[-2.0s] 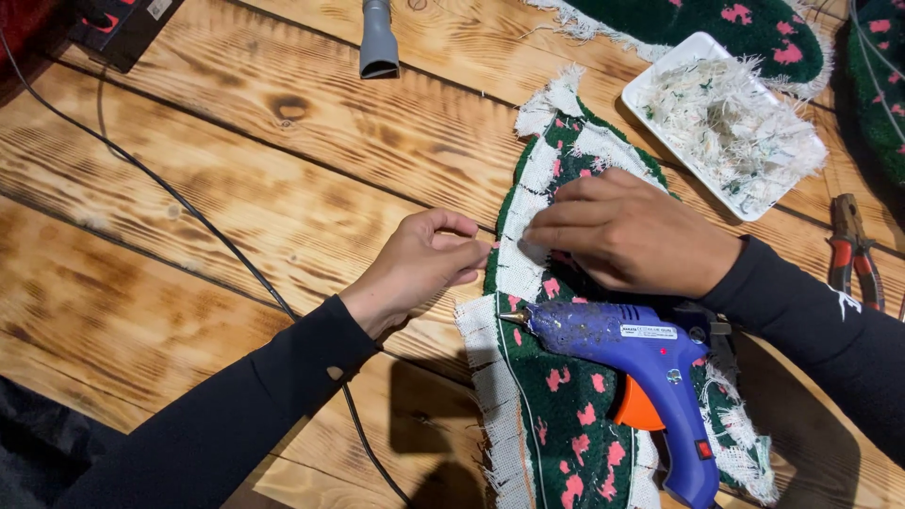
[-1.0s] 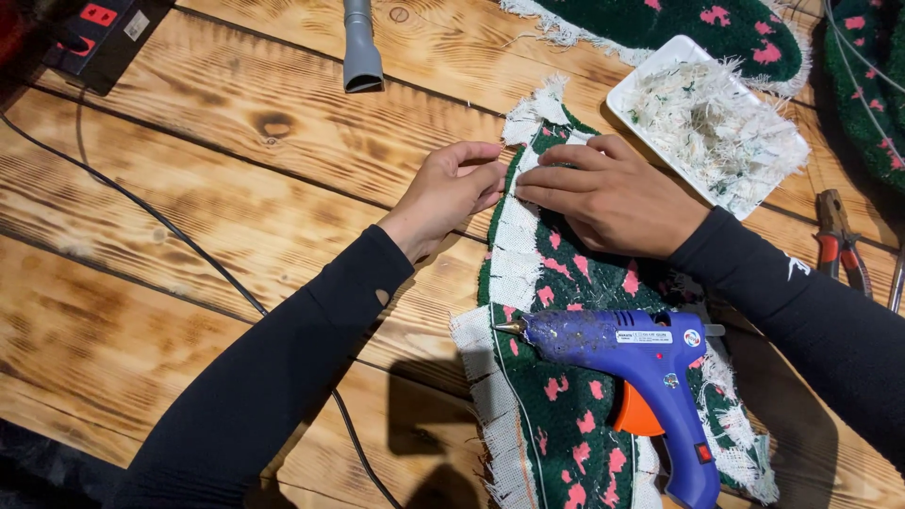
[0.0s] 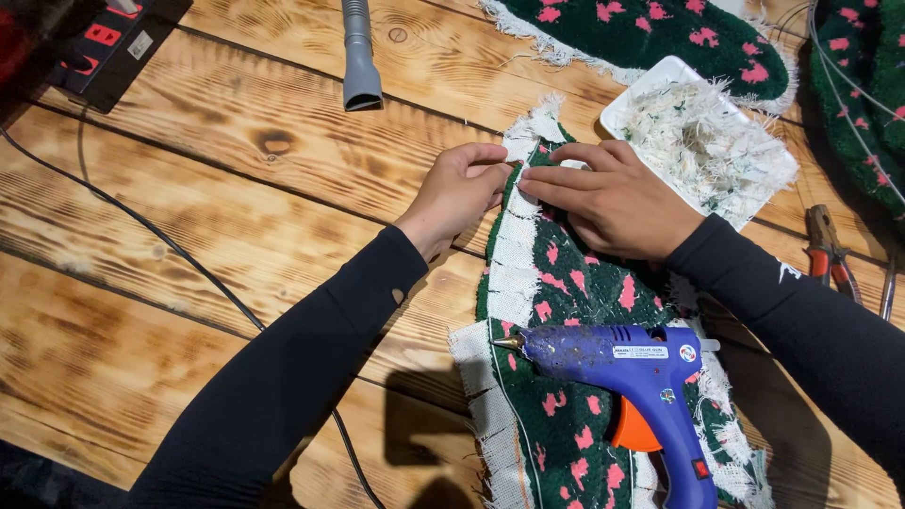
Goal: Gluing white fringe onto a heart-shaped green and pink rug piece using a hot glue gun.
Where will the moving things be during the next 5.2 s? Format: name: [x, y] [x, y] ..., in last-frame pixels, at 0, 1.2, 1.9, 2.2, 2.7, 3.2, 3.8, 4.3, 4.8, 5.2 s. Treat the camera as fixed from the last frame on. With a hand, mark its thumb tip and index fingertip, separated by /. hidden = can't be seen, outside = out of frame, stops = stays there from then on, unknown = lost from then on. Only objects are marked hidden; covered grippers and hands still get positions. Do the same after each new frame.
left hand: [508, 168]/[510, 157] [522, 160]/[532, 182] [502, 142]/[532, 175] [504, 143]/[532, 176] [510, 149]/[537, 174] [510, 147]/[540, 171] [509, 145]/[534, 178] [515, 158]/[534, 179] [534, 178]/[510, 188] [537, 177]/[507, 193]
right hand: [569, 216]/[523, 187] [569, 218]/[533, 182] [574, 220]/[536, 180] [575, 219]/[537, 183] [583, 220]/[542, 183] [574, 218]/[543, 186] [572, 214]/[547, 175] [567, 218]/[547, 182] [573, 212]/[561, 177] [576, 215]/[559, 187]

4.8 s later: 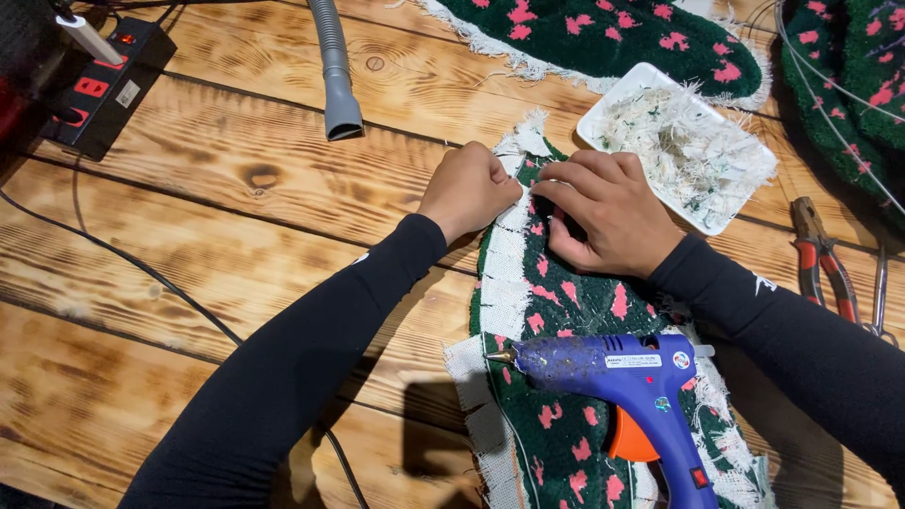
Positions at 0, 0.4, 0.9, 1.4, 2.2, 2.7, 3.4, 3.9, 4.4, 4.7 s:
left hand: [517, 188]/[494, 199] [520, 187]/[492, 205] [505, 194]/[511, 211] [512, 203]/[501, 219] [502, 197]/[506, 214] [503, 195]/[500, 213] [496, 183]/[507, 210] [493, 176]/[506, 205] [489, 171]/[508, 202] [487, 170]/[511, 203]
right hand: [556, 220]/[540, 187] [558, 222]/[539, 196] [555, 240]/[524, 205] [548, 232]/[533, 198] [546, 240]/[520, 207] [544, 243]/[521, 212] [545, 246]/[525, 222] [542, 245]/[524, 220] [539, 246]/[529, 211] [537, 247]/[521, 216]

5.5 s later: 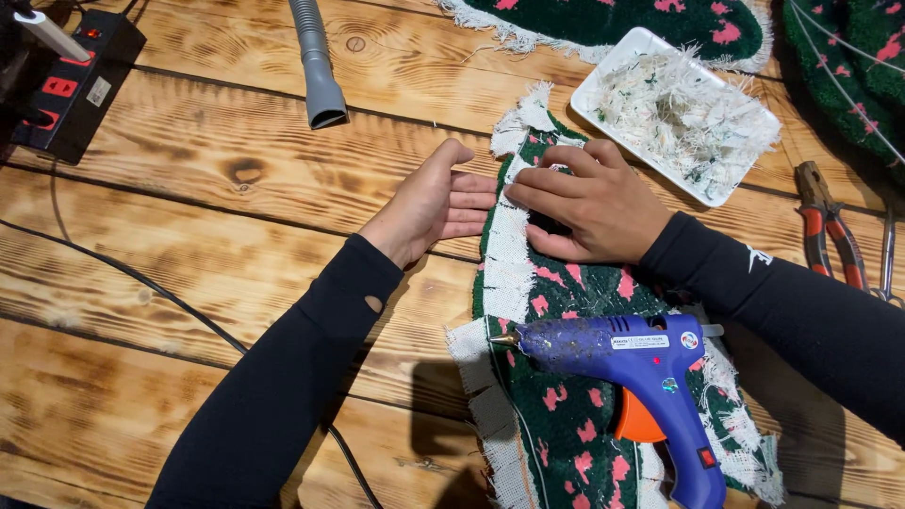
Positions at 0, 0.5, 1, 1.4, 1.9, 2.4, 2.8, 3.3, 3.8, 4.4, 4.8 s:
left hand: [467, 148]/[498, 188] [466, 144]/[502, 185] [459, 154]/[496, 189] [470, 175]/[493, 206] [463, 167]/[495, 206] [464, 169]/[497, 206] [458, 169]/[499, 213] [480, 165]/[510, 212] stops
right hand: [526, 229]/[512, 192] [530, 228]/[516, 183] [532, 230]/[520, 198] [541, 245]/[514, 227] [541, 246]/[517, 225] [543, 244]/[512, 212] [544, 237]/[526, 207] [547, 241]/[523, 212] stops

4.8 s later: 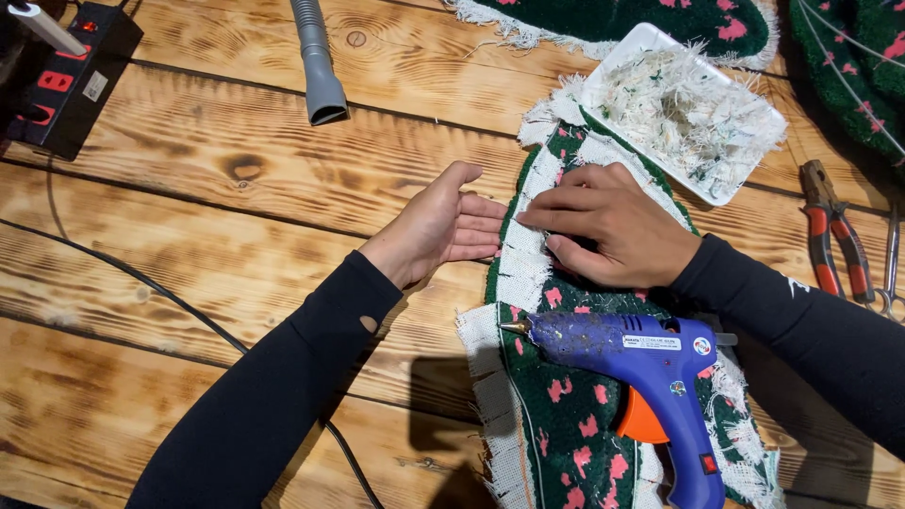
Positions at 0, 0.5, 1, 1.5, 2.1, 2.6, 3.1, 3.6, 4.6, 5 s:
left hand: [477, 167]/[511, 218] [473, 165]/[510, 216] [479, 161]/[512, 214] [476, 160]/[513, 208] [468, 148]/[511, 191] [465, 142]/[513, 184] [460, 139]/[513, 186] [468, 140]/[514, 187] [526, 197]/[503, 166] [505, 218]/[504, 191]
right hand: [554, 242]/[524, 216] [559, 245]/[529, 217] [550, 243]/[530, 211] [566, 222]/[542, 208] [570, 228]/[554, 222] [560, 237]/[559, 227] [557, 254]/[542, 233] [586, 201]/[577, 207] [586, 185]/[566, 202] [549, 249]/[525, 228]

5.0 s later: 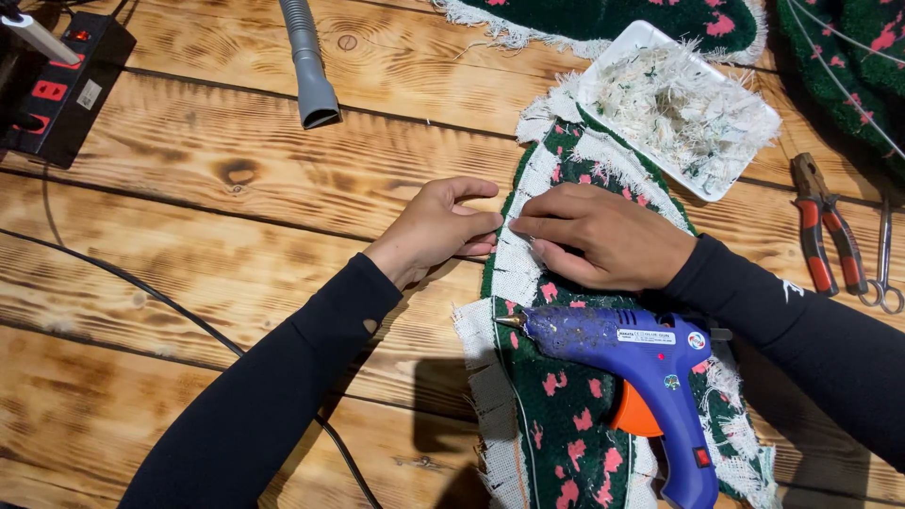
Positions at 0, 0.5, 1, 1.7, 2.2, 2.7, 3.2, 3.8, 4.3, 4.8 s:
left hand: [498, 219]/[497, 193] [497, 222]/[494, 200] [507, 222]/[492, 194] [493, 217]/[491, 201] [489, 216]/[493, 204] [491, 216]/[495, 207] [493, 213]/[498, 212] [489, 215]/[495, 210] [484, 222]/[496, 226] [483, 226]/[497, 227]
right hand: [539, 248]/[516, 228] [557, 244]/[525, 224] [560, 237]/[524, 218] [532, 264]/[517, 235] [549, 244]/[517, 229] [553, 249]/[521, 223] [541, 262]/[514, 236] [551, 254]/[515, 235] [552, 245]/[526, 226] [539, 274]/[509, 249]

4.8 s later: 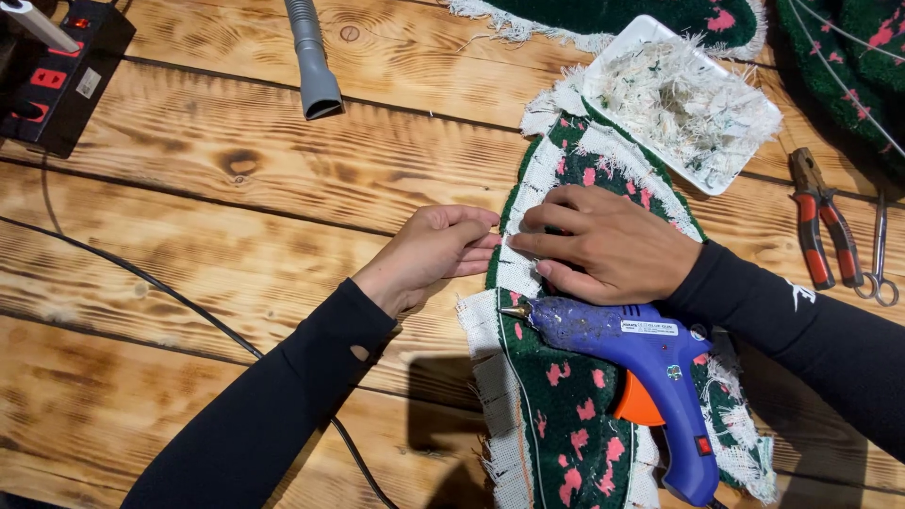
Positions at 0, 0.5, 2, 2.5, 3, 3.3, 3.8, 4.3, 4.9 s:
left hand: [486, 221]/[499, 223] [484, 223]/[496, 220] [474, 212]/[495, 229] [471, 204]/[494, 228] [467, 203]/[496, 232] [466, 203]/[494, 231] [462, 205]/[496, 236] [460, 211]/[498, 244] [455, 203]/[497, 243]
right hand: [542, 268]/[513, 244] [550, 264]/[512, 242] [557, 274]/[522, 248] [550, 274]/[518, 249] [547, 281]/[517, 258] [557, 275]/[524, 256] [550, 287]/[517, 261] [554, 288]/[516, 267] [547, 303]/[519, 269]

